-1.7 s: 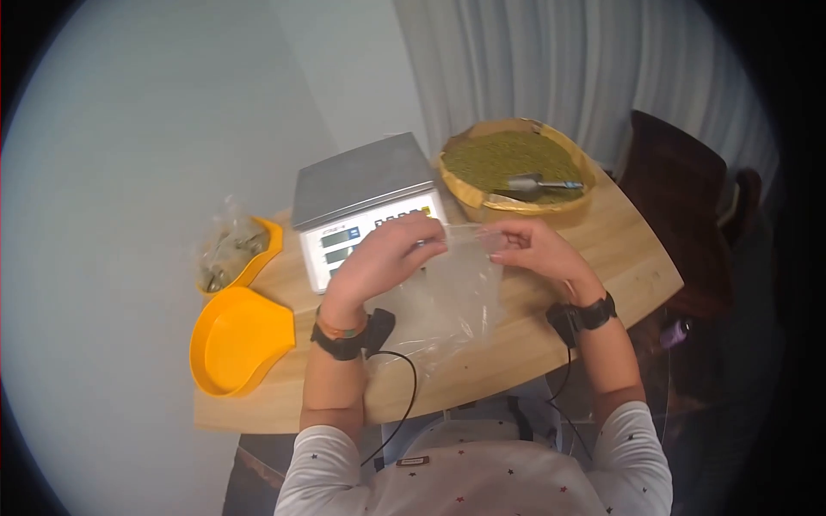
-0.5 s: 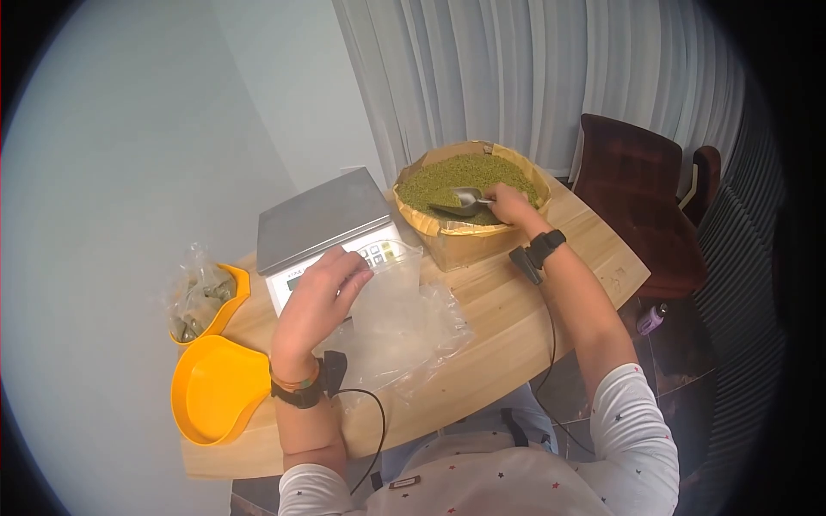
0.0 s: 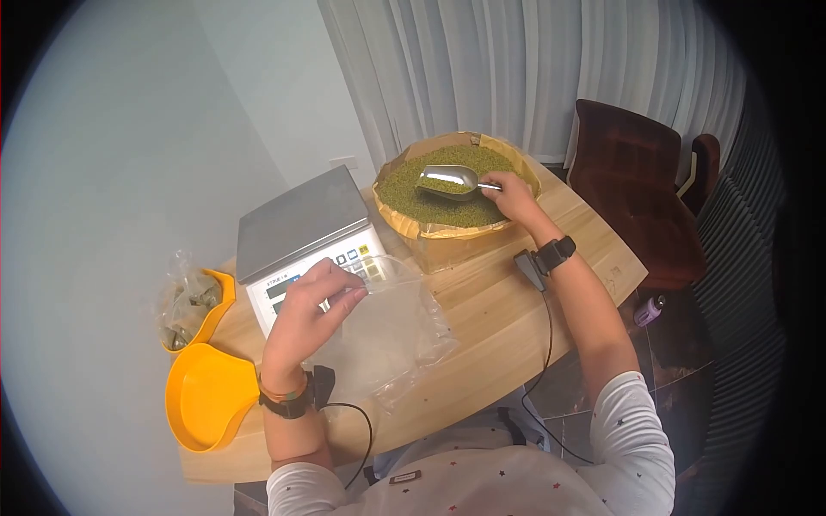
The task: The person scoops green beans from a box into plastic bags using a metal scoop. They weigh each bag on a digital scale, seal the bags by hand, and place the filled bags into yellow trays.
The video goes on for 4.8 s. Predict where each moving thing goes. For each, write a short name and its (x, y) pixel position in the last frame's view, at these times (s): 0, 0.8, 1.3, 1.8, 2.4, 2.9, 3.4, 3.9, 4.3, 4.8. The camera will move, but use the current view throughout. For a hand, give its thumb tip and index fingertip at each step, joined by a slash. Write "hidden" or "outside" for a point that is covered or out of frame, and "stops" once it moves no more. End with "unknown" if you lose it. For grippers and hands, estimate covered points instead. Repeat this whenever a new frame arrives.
metal scoop: (456, 181) (419, 247) (380, 275) (465, 188) (445, 186) (462, 178) (412, 240) (381, 274) (445, 182) (457, 200)
clear plastic zip bag: (382, 319) (376, 338) (372, 344) (367, 339) (365, 339) (363, 335) (361, 337) (354, 342) (359, 332) (362, 332)
left hand: (359, 294)/(358, 287) (359, 304)/(359, 298) (356, 308)/(350, 303) (346, 315)/(343, 309) (347, 314)/(345, 309) (339, 303)/(337, 298) (341, 302)/(342, 298) (344, 304)/(344, 300) (337, 302)/(338, 299) (338, 303)/(337, 298)
right hand: (481, 191)/(480, 184) (464, 230)/(450, 219) (431, 247)/(411, 234) (503, 187)/(482, 177) (475, 201)/(468, 192) (491, 192)/(491, 183) (457, 230)/(448, 215) (430, 253)/(411, 242) (489, 181)/(476, 169) (485, 200)/(474, 192)

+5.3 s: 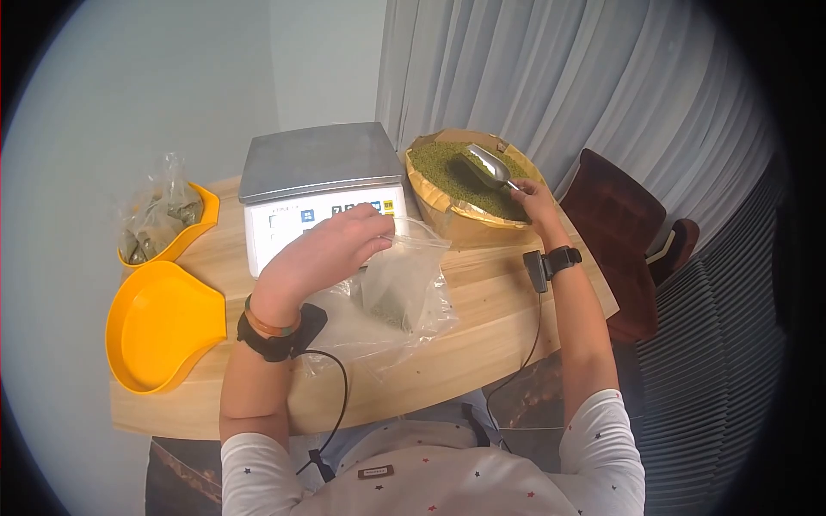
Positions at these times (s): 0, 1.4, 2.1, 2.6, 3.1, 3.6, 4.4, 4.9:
metal scoop: (493, 166) (455, 204) (473, 187) (475, 171) (491, 162) (451, 213) (491, 166) (466, 183)
right hand: (510, 191)/(508, 182) (511, 200)/(496, 186) (499, 200)/(484, 186) (497, 198)/(491, 185) (523, 186)/(518, 175) (508, 206)/(493, 192) (524, 182)/(511, 166) (492, 200)/(482, 188)

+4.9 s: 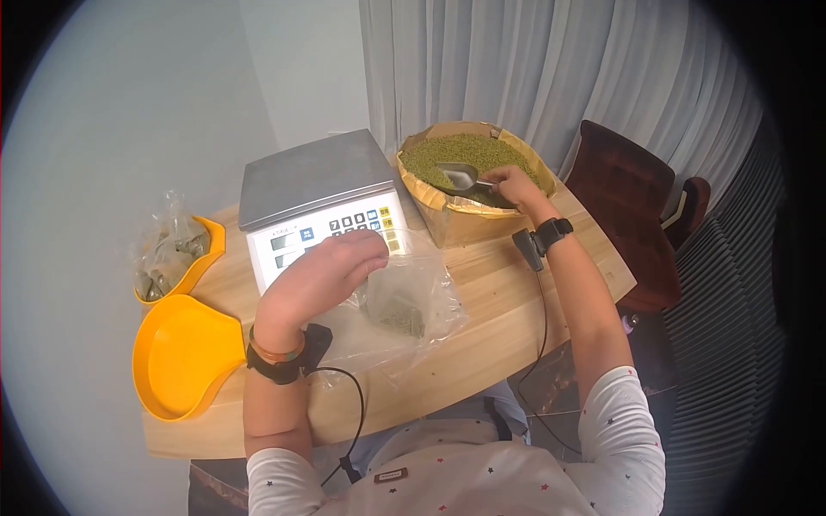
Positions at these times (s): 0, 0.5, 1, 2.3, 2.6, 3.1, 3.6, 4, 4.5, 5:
metal scoop: (462, 175) (482, 162) (458, 197) (498, 187) (496, 186) (490, 188) stops
clear plastic zip bag: (399, 289) (401, 288) (401, 289) (369, 194) (314, 129) (296, 156) (289, 158) stops
clear plastic zip bag: hidden hidden hidden hidden hidden hidden hidden (348, 325) (385, 335) (395, 329)
left hand: (382, 262)/(379, 259) (385, 266)/(381, 256) (386, 266)/(382, 258) (352, 135)/(345, 136) (304, 72)/(297, 74) (283, 124)/(284, 111) (293, 254)/(272, 257) (294, 319)/(284, 319) (345, 281)/(345, 282) (334, 203)/(309, 189)
right hand: (490, 190)/(479, 178) (511, 178)/(508, 170) (503, 194)/(491, 183) (528, 193)/(516, 183) (525, 194)/(513, 186) (517, 187)/(511, 172) (394, 289)/(383, 284) (393, 297)/(393, 294) (406, 278)/(390, 247) (411, 286)/(411, 286)

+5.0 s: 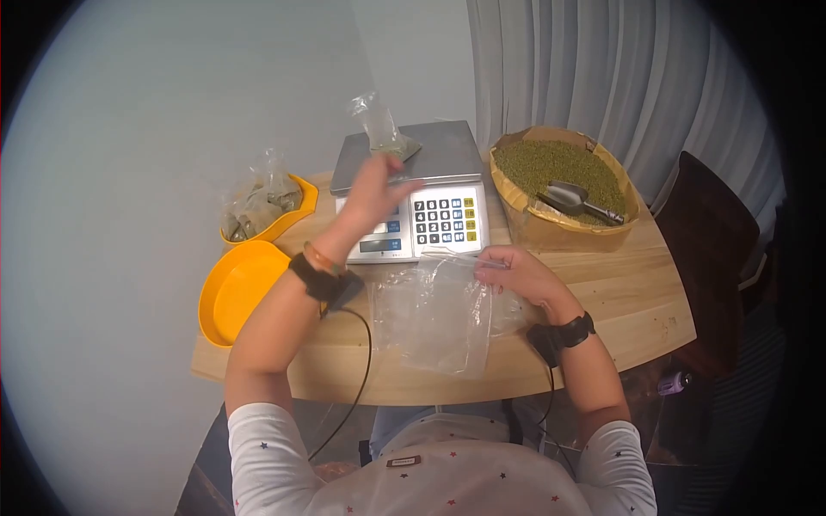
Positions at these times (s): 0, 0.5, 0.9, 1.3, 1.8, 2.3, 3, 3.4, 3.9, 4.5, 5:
metal scoop: (573, 200) (573, 200) (573, 200) (573, 200) (573, 200) (573, 200) (574, 199) (575, 198) (579, 206) (572, 182) (565, 179)
clear plastic zip bag: (385, 133) (388, 140) (357, 148) (235, 232) (222, 273) stops
clear plastic zip bag: (450, 313) (455, 324) (456, 330) (447, 348) (445, 340) (443, 314) (488, 304) (478, 296) (477, 297) (479, 293) (483, 293)
left hand: (420, 185)/(399, 168) (402, 135)/(378, 139) (356, 130)/(359, 145) (232, 219)/(233, 232) (214, 262)/(205, 267) (403, 248)/(410, 219) (475, 265)/(475, 261) (461, 256)/(461, 252) (462, 258)/(462, 255) (465, 257)/(463, 248) (474, 261)/(476, 249)
right hand: (475, 277)/(475, 278) (479, 283)/(479, 287) (476, 290)/(476, 294) (468, 301)/(469, 308) (469, 300)/(466, 305) (480, 288)/(471, 284) (603, 199)/(603, 183) (602, 206)/(601, 202) (606, 215)/(604, 206) (594, 201)/(596, 197) (598, 202)/(592, 191)

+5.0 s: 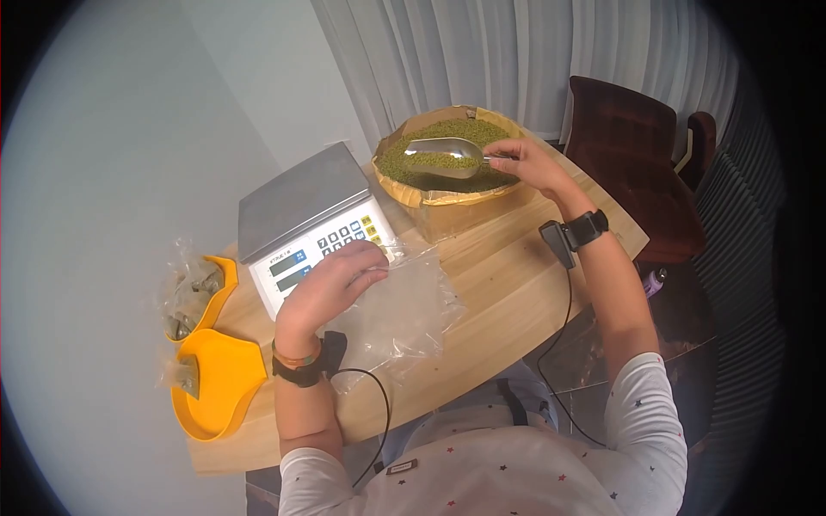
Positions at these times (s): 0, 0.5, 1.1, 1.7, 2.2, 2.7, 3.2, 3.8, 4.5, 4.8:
metal scoop: (452, 157) (423, 220) (454, 144) (454, 176) (449, 152) (432, 156) (418, 219) (423, 169) (444, 173) (443, 151)
clear plastic zip bag: (404, 303) (402, 310) (391, 301) (393, 298) (395, 300) (390, 303) stops
left hand: (382, 278)/(380, 266) (379, 280)/(377, 267) (367, 270)/(360, 260) (366, 270)/(361, 258) (369, 272)/(364, 262) (366, 272)/(363, 261) stops
right hand: (488, 165)/(480, 158) (465, 198)/(448, 188) (493, 140)/(480, 132) (482, 174)/(471, 168) (477, 164)/(476, 157) (475, 162)/(466, 152) (464, 198)/(443, 189) (471, 158)/(457, 147) (479, 177)/(462, 169) (474, 170)/(467, 161)

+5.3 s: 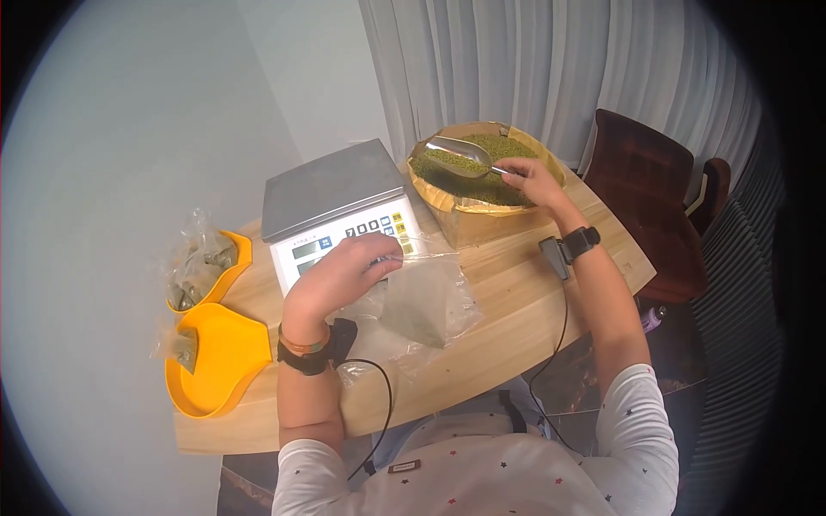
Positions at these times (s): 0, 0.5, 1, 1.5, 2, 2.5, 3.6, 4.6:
metal scoop: (466, 159) (455, 218) (445, 225) (484, 164) (471, 179) (470, 155) (448, 217) (467, 177)
right hand: (502, 178)/(494, 169) (506, 203)/(488, 192) (500, 200)/(481, 193) (519, 177)/(504, 165) (502, 189)/(488, 184) (500, 174)/(497, 167) (499, 194)/(482, 182) (504, 191)/(487, 185)

